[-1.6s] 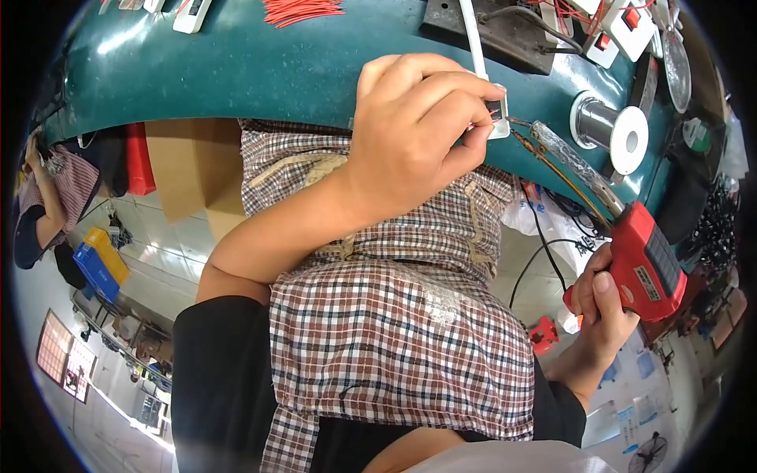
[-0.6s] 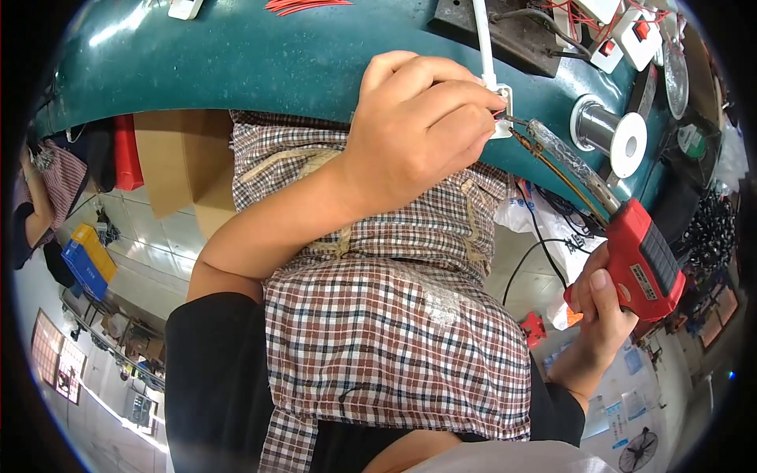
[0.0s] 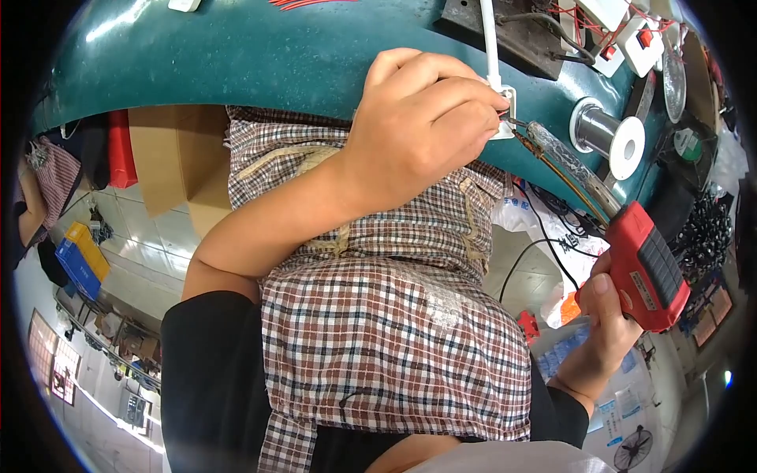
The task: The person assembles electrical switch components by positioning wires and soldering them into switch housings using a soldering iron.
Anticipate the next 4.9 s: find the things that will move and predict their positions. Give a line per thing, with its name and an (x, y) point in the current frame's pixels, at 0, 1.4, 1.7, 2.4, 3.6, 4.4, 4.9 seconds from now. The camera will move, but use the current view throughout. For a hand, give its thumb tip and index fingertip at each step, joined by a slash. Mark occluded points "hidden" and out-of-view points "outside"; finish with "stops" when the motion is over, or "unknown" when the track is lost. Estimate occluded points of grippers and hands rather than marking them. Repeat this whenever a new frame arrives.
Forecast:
red soldering gun: (635, 246) (636, 248) (636, 249) (644, 257) (641, 261) (637, 274) (646, 286)
right hand: (591, 277)/(610, 250) (598, 274)/(617, 245) (598, 274)/(615, 247) (608, 280)/(619, 254) (601, 282)/(615, 254) (602, 287)/(607, 268) (609, 296)/(609, 279)

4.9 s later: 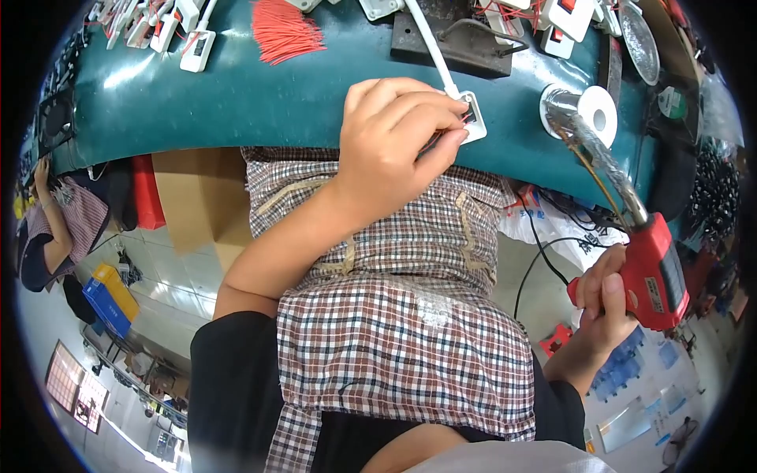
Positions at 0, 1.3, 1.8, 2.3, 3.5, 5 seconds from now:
red soldering gun: (649, 251) (698, 222) (698, 225) (687, 222) (667, 224) (628, 200)
white switch housing with stem: (468, 117) (128, 89) (128, 62) stops
white switch housing with stem: (198, 51) (198, 51) (198, 51) (208, 50) (434, 111) (464, 122)
left hand: (451, 128)/(447, 125) (105, 108)/(108, 101) (127, 65)/(117, 64) (220, 47)/(189, 49) (432, 94)/(436, 84) (470, 105)/(457, 88)
right hand: (611, 270)/(610, 255) (639, 192)/(659, 177) (637, 199)/(656, 180) (629, 200)/(649, 179) (599, 202)/(625, 177) (540, 149)/(561, 131)

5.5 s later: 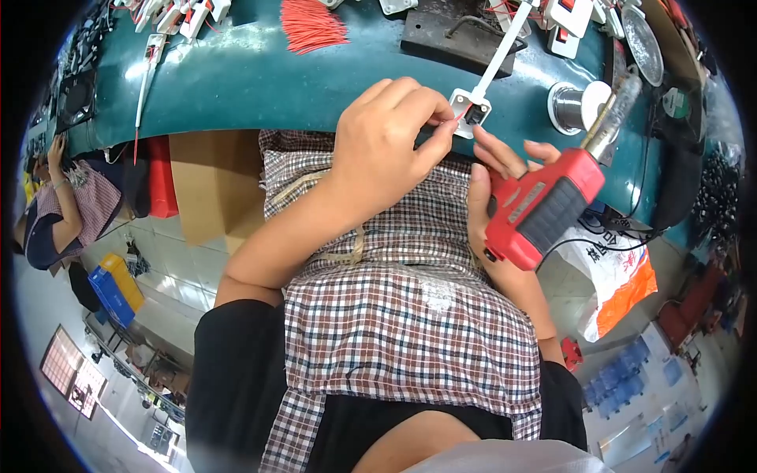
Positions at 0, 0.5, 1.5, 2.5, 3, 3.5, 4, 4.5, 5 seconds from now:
red soldering gun: (554, 195) (542, 197) (623, 254) (573, 249) (583, 251) (582, 246) (592, 249) (589, 250) (581, 252)
short red wire: hidden hidden hidden hidden hidden hidden hidden (306, 47) (460, 109)
left hand: (448, 130)/(439, 116) (443, 133)/(439, 123) (454, 116)/(456, 109) (459, 115)/(458, 109) unknown
right hand: (472, 165)/(506, 139) (464, 160)/(493, 135) (560, 258)/(585, 219) (533, 264)/(536, 267) (538, 264)/(546, 263) (538, 263)/(546, 258) (544, 265)/(551, 260) (544, 265)/(550, 260) (536, 270)/(542, 263)

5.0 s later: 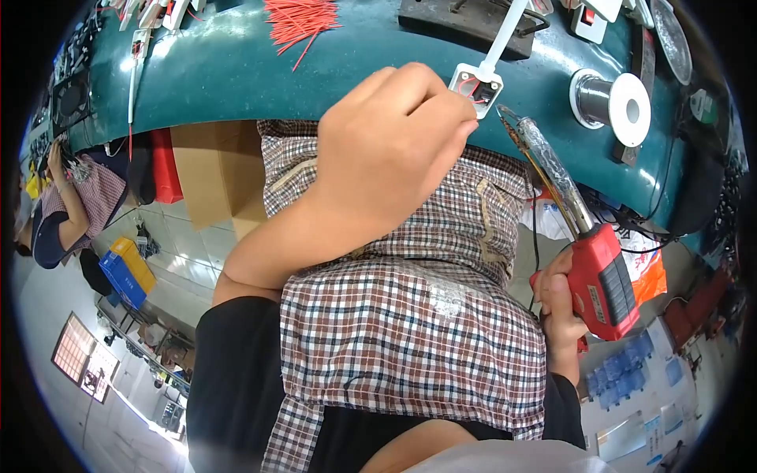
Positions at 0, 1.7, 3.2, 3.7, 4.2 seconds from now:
red soldering gun: (596, 260) (590, 252) (672, 265) (667, 265) (661, 263)
white switch housing with stem: (475, 90) (480, 88) (146, 36) stops
left hand: (452, 118)/(458, 112) (465, 113)/(468, 104) (131, 65)/(150, 43) outside outside
right hand: (548, 275)/(554, 267) (545, 267)/(552, 265) (631, 252)/(626, 239) (618, 254)/(625, 235) (612, 251)/(619, 227)

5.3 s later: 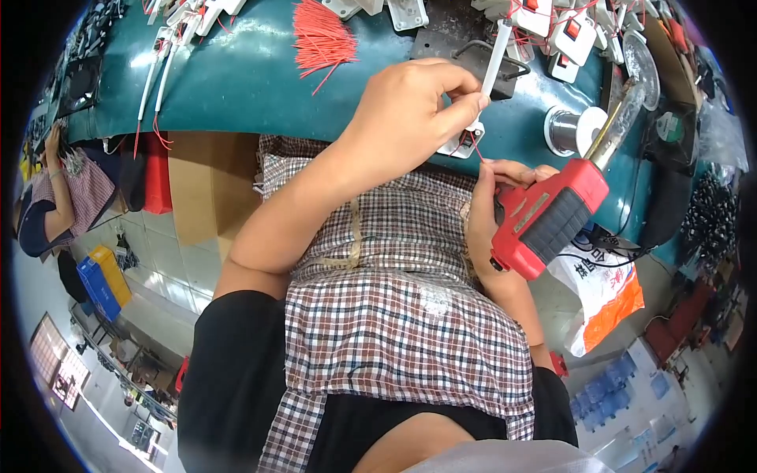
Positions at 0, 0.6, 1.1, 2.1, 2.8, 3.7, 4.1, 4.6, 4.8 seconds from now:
red soldering gun: (561, 205) (553, 195) (555, 198) (592, 261) (598, 247) (606, 236) (621, 237) stops
white switch housing with stem: (464, 138) (473, 144) (464, 156) (467, 157) (468, 156) (468, 159) (467, 158) (466, 158) (455, 158)
left hand: (481, 106)/(472, 98) (459, 115)/(457, 97) (456, 155)/(457, 146) (448, 156)/(447, 153) (451, 156)/(448, 152) (453, 159)/(448, 154) (453, 159)/(448, 153) (457, 160)/(448, 156) (386, 95)/(372, 91)
right hand: (478, 170)/(518, 160) (476, 167)/(511, 154) (478, 171)/(511, 159) (554, 286)/(561, 272) (561, 279)/(576, 252) (570, 279)/(586, 242) (582, 273)/(596, 236) (584, 275)/(593, 243) (585, 275)/(590, 247)

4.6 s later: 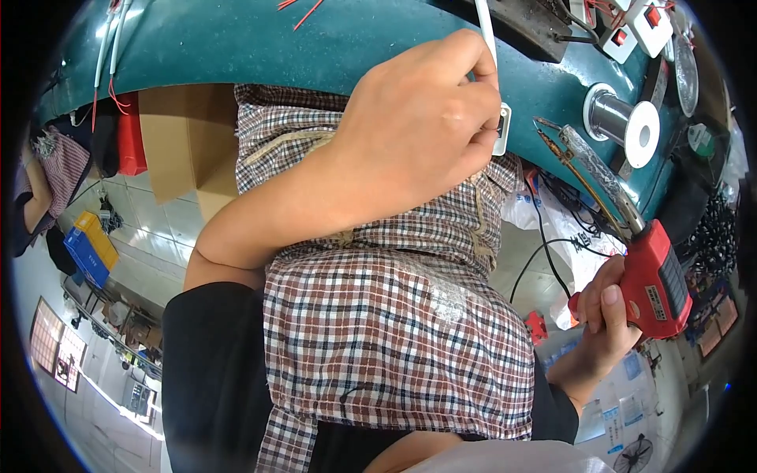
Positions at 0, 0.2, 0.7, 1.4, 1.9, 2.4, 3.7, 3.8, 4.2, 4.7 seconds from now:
red soldering gun: (648, 258) (646, 260) (644, 260) (622, 253) (622, 250) (625, 252) (621, 251) (621, 251) (640, 261) (655, 269)
short red wire: hidden hidden (448, 57) (472, 143) (468, 138) stops
left hand: (485, 128)/(477, 122) (403, 33)/(383, 26) (419, 62)/(416, 50) (467, 132)/(465, 135) (463, 136)/(467, 137) (462, 137)/(468, 136) unknown
right hand: (605, 287)/(616, 248) (605, 287)/(613, 252) (601, 290)/(608, 255) (588, 279)/(593, 256) (580, 285)/(594, 246) (584, 287)/(600, 249) (579, 286)/(596, 245) (580, 286)/(599, 244) (603, 284)/(608, 258) (617, 288)/(612, 283)

